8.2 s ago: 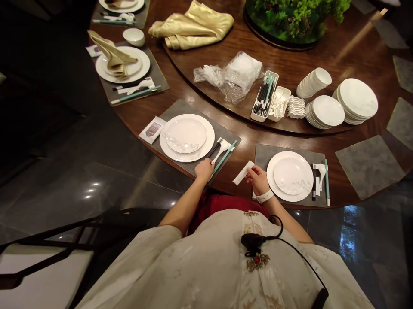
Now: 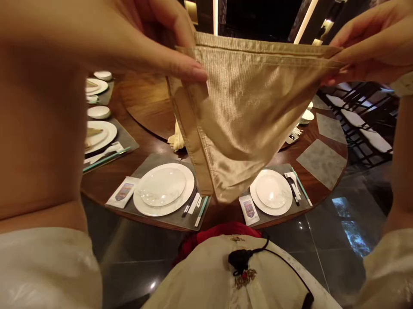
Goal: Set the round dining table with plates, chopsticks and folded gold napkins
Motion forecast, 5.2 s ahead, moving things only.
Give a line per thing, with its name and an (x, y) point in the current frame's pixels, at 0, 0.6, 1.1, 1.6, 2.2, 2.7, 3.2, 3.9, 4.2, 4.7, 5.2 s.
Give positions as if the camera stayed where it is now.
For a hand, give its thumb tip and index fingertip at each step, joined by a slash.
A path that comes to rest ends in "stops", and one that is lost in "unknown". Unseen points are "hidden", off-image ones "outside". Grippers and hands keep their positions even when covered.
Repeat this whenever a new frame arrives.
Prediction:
gold satin napkin: (245, 112) (225, 125) (224, 95) (223, 133) (226, 132) (226, 137) (225, 134) (224, 142) (224, 143) stops
right hand: (325, 60)/(325, 59) (255, 79)/(259, 75) (248, 104)/(250, 108) (239, 152)/(241, 148) (242, 155)/(240, 157) (242, 153)/(244, 151) (244, 148)/(241, 144) (243, 152)/(245, 152) (241, 152)/(243, 151) (241, 148)/(240, 143) (242, 153)/(240, 155)

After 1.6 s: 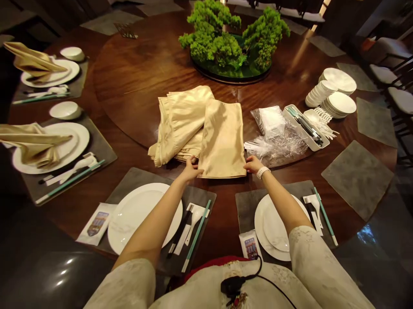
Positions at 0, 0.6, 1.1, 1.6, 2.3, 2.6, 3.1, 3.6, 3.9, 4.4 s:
gold satin napkin: (223, 140) (226, 139) (227, 144) (226, 141) (224, 154) (224, 154) (223, 155) (224, 157) (225, 162) (225, 157)
left hand: (203, 170)/(194, 157) (204, 169)/(207, 167) (210, 170)/(204, 166) (207, 169)/(210, 157) (209, 182)/(209, 180) (209, 175)/(206, 173) (209, 174)/(202, 160) (204, 175)/(206, 170) (207, 178)/(206, 173) (210, 168)/(214, 165)
right hand: (244, 167)/(248, 160) (249, 170)/(245, 172) (249, 166)/(252, 162) (252, 161)/(248, 155) (249, 167)/(252, 167) (247, 165)/(250, 163) (247, 160)/(246, 152) (249, 167)/(246, 169) (250, 170)/(248, 168) (242, 163)/(241, 165)

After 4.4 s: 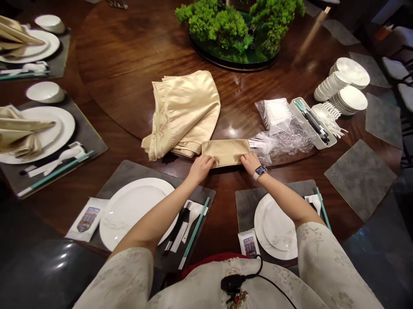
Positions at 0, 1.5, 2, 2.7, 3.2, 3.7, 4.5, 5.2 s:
gold satin napkin: (226, 153) (228, 167) (216, 156) (219, 157) (221, 156) (229, 154) (233, 150) (233, 163)
left hand: (210, 164)/(214, 161) (230, 159)/(233, 157) unknown
right hand: (244, 160)/(242, 162) (245, 175)/(238, 171) (225, 153)/(225, 154) (227, 151)/(226, 143) (225, 149)/(222, 146) (237, 164)/(234, 154) (238, 150)/(237, 151) (239, 171)/(238, 168)

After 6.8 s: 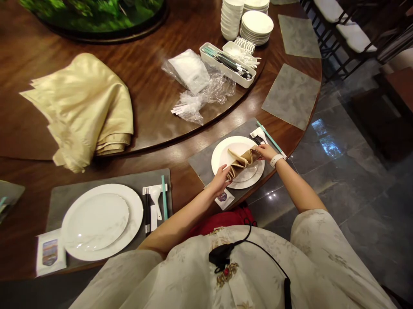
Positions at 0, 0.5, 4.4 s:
left hand: (231, 166)/(228, 164) (224, 179)/(220, 172) unknown
right hand: (253, 147)/(254, 150) (260, 142)/(259, 150) unknown

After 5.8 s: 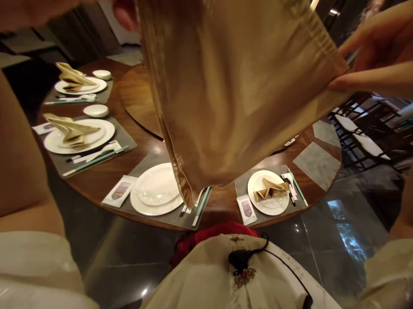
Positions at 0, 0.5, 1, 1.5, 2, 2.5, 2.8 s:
gold satin napkin: hidden (221, 129) (224, 99) (224, 136) (225, 131) (226, 137) (226, 139)

